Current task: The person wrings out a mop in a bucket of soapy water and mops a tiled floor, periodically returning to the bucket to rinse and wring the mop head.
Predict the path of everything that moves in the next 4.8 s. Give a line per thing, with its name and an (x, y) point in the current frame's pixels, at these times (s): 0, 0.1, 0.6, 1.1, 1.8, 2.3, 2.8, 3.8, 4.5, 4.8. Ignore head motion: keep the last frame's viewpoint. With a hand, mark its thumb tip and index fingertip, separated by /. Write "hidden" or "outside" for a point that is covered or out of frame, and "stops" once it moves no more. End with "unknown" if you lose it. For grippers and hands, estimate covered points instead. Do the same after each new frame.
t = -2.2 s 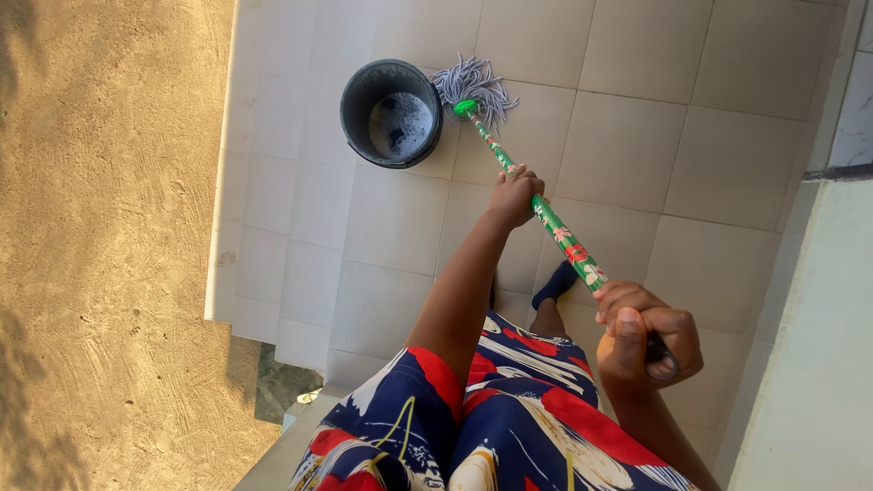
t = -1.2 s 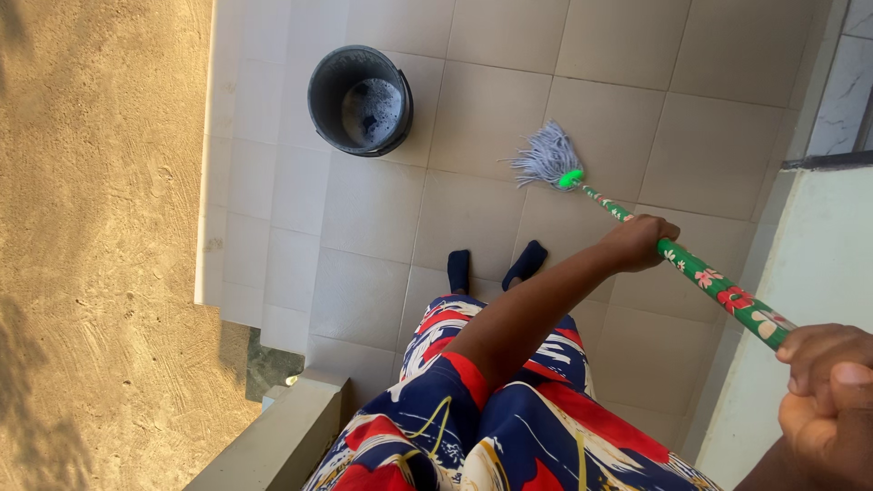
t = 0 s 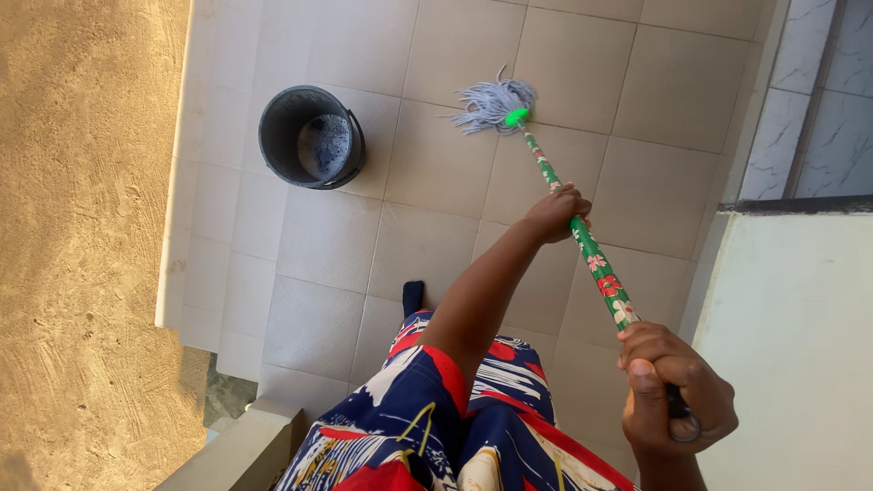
string mop with green floral handle: (580, 229) (598, 239) (595, 273) (491, 294) (489, 268) (442, 231) (267, 191) (275, 97) (196, 179) (246, 197)
left hand: (585, 227)/(574, 222) (604, 236)/(590, 228) (597, 271)/(591, 264) (511, 279)/(501, 277) (497, 308)/(477, 301) (369, 253)/(376, 236) (279, 235)/(289, 238) (234, 210)/(246, 216) (224, 150)/(226, 146) (271, 166)/(270, 164)
right hand: (645, 352)/(650, 379) (643, 353)/(649, 383) (734, 405)/(727, 445) (633, 392)/(639, 415) (404, 291)/(410, 271) (411, 231)/(419, 237) (293, 139)/(317, 164) (272, 81)/(277, 82) (312, 184)/(320, 169) (368, 183)/(377, 181)

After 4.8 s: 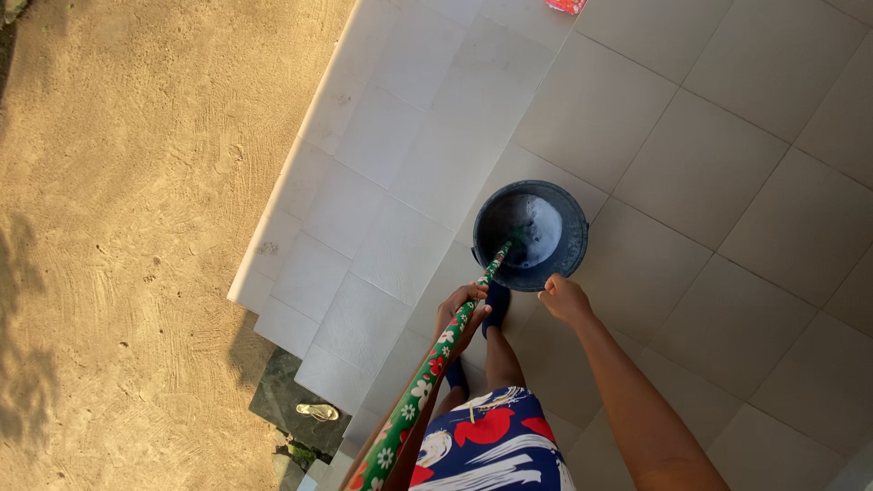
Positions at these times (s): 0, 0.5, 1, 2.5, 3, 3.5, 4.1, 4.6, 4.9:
string mop with green floral handle: (450, 334) (455, 318) (458, 300) (440, 304) (440, 312) (409, 336) (452, 378) (480, 390) (504, 371)
dark plastic bucket: (531, 236) (531, 236) (531, 236) (524, 241) (532, 253) (538, 342) (562, 427) (572, 431) (564, 395)
left hand: (489, 307)/(483, 297) (486, 301)/(481, 296) (472, 298)/(471, 298) (465, 288)/(466, 286) (479, 292)/(475, 288) (462, 341)/(466, 330) (492, 397)/(497, 389) (519, 405)/(521, 399) (542, 395)/(545, 387)
right hand: (540, 297)/(548, 294) (556, 294)/(565, 294) (561, 255)/(586, 237) (553, 305)/(545, 311) (542, 287)/(540, 295) (541, 359)/(540, 366) (543, 434)/(542, 443) (548, 439)/(547, 445) (577, 459)/(582, 464)

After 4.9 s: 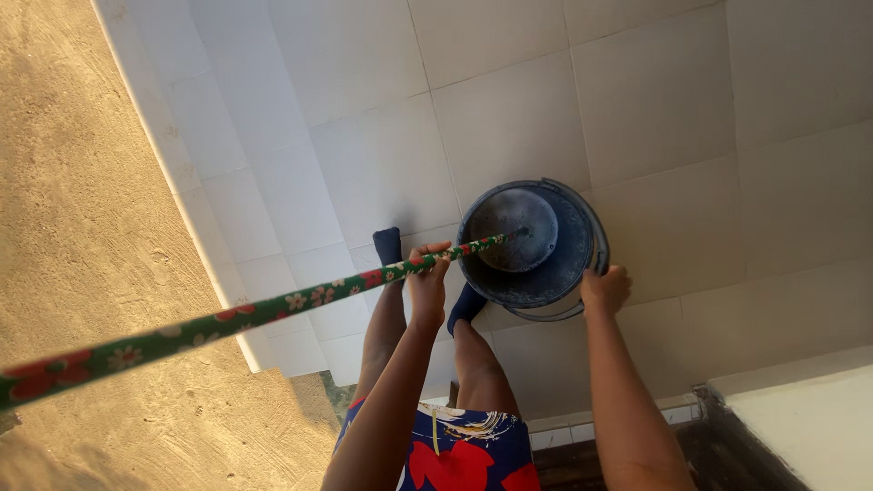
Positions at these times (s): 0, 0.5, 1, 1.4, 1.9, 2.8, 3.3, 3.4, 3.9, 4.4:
string mop with green floral handle: (382, 276) (549, 146) (630, 235) (629, 288) (555, 335) (523, 346) (534, 320) (530, 318) (518, 334) (521, 348)
left hand: (448, 260)/(446, 250) (562, 178)/(554, 158) (515, 227)/(515, 214) (489, 253)/(491, 248) (470, 256)/(472, 252) (477, 237)/(462, 230) (468, 254)/(463, 243) (467, 259)/(463, 250) (457, 244)/(500, 246) (499, 282)/(515, 285)
right hand: (583, 272)/(594, 273) (507, 232)/(506, 214) (593, 241)/(599, 240) (578, 263)/(585, 262) (521, 288)/(532, 294) (570, 444)/(577, 416) (528, 322)/(533, 301) (523, 314)/(528, 295) (547, 386)/(557, 365) (561, 382)/(567, 379)

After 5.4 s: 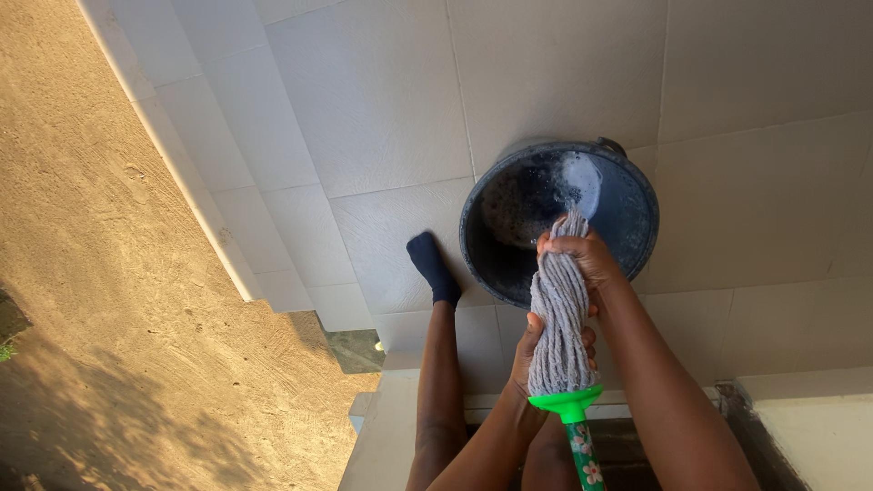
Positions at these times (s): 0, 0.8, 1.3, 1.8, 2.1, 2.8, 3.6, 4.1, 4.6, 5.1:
string mop with green floral handle: (567, 396) (556, 390) (548, 397) (576, 386) (566, 384) (566, 401) (575, 404) (580, 363) (586, 350) (584, 347)
left hand: (528, 315)/(591, 313) (527, 315)/(584, 304) (521, 326)/(583, 312) (573, 336)/(590, 331) (568, 329)/(577, 316) (541, 328)/(587, 344) (574, 356)/(599, 341) (592, 309)/(588, 309) (597, 299)/(580, 291) (597, 289)/(592, 280)
right hand: (553, 240)/(555, 227) (579, 221)/(528, 223) (574, 245)/(566, 235) (540, 255)/(542, 248) (528, 256)/(528, 248) (568, 240)/(520, 264) (551, 260)/(535, 235) (536, 245)/(525, 229) (537, 245)/(534, 232) (540, 248)/(546, 242)

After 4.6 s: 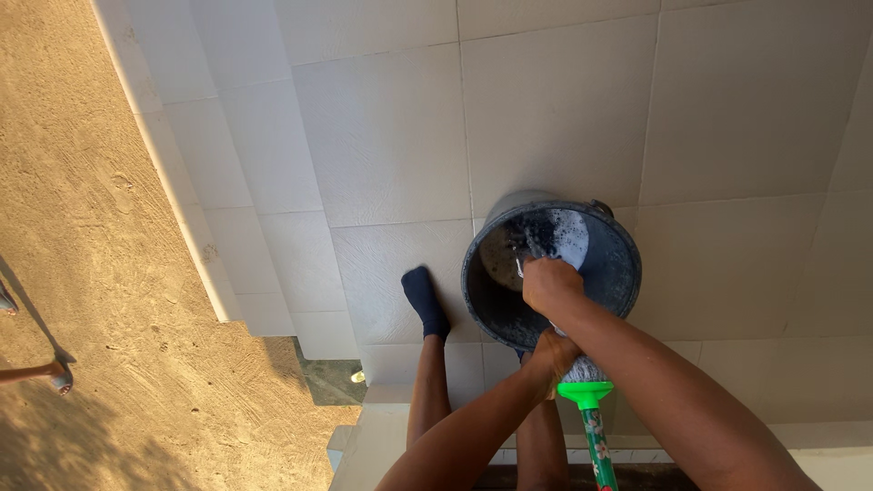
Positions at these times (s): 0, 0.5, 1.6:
string mop with green floral handle: (584, 391) (580, 388) (534, 388)
left hand: (595, 340)/(576, 331) (596, 331)/(589, 322) (543, 348)/(541, 338)
right hand: (539, 284)/(535, 271) (540, 286)/(545, 281) (585, 278)/(579, 282)

